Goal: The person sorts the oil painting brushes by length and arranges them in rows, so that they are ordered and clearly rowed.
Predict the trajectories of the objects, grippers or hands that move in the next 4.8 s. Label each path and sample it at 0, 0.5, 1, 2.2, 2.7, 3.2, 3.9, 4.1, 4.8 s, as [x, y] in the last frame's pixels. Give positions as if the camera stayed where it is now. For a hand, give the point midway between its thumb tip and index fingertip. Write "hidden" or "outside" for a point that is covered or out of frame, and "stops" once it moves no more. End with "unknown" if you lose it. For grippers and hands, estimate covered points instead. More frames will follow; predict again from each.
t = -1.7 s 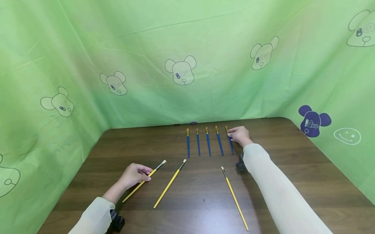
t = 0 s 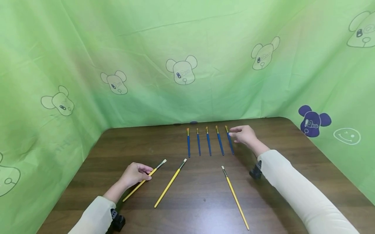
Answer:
long yellow paintbrush: [145, 180] [145, 180] [145, 180] [145, 181] [144, 181] [145, 180] [163, 183] [171, 182] [196, 188]
long yellow paintbrush: [235, 197] [235, 197] [235, 197] [235, 198] [238, 195] [239, 194] [237, 191] [236, 190] [228, 189]
left hand: [162, 175] [162, 175] [162, 175] [162, 175] [162, 175] [162, 173] [177, 173] [184, 173] [207, 177]
right hand: [240, 132] [242, 145] [241, 167] [238, 186] [241, 185] [242, 183] [240, 180] [239, 179] [232, 178]

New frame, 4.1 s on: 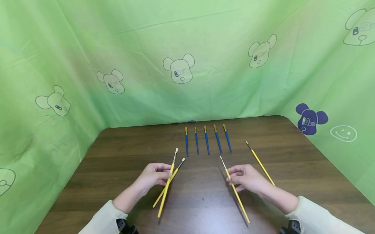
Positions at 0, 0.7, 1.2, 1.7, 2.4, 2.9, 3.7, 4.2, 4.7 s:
long yellow paintbrush: [169, 181] [194, 187] [202, 190] stops
long yellow paintbrush: [234, 189] [226, 188] [220, 190] [219, 188] [218, 192] [217, 191] stops
left hand: [182, 172] [205, 176] [212, 180] [215, 183] stops
right hand: [237, 178] [231, 176] [225, 179] stops

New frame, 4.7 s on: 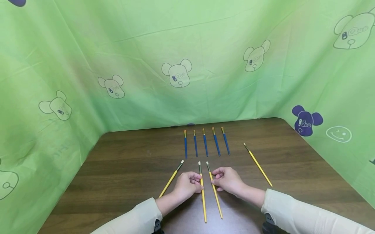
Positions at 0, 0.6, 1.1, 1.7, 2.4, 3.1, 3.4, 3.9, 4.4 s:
left hand: [213, 184] [207, 180] [191, 172] [180, 174] [180, 175] stops
right hand: [222, 179] [226, 174] [238, 166] [260, 154] [263, 154] stops

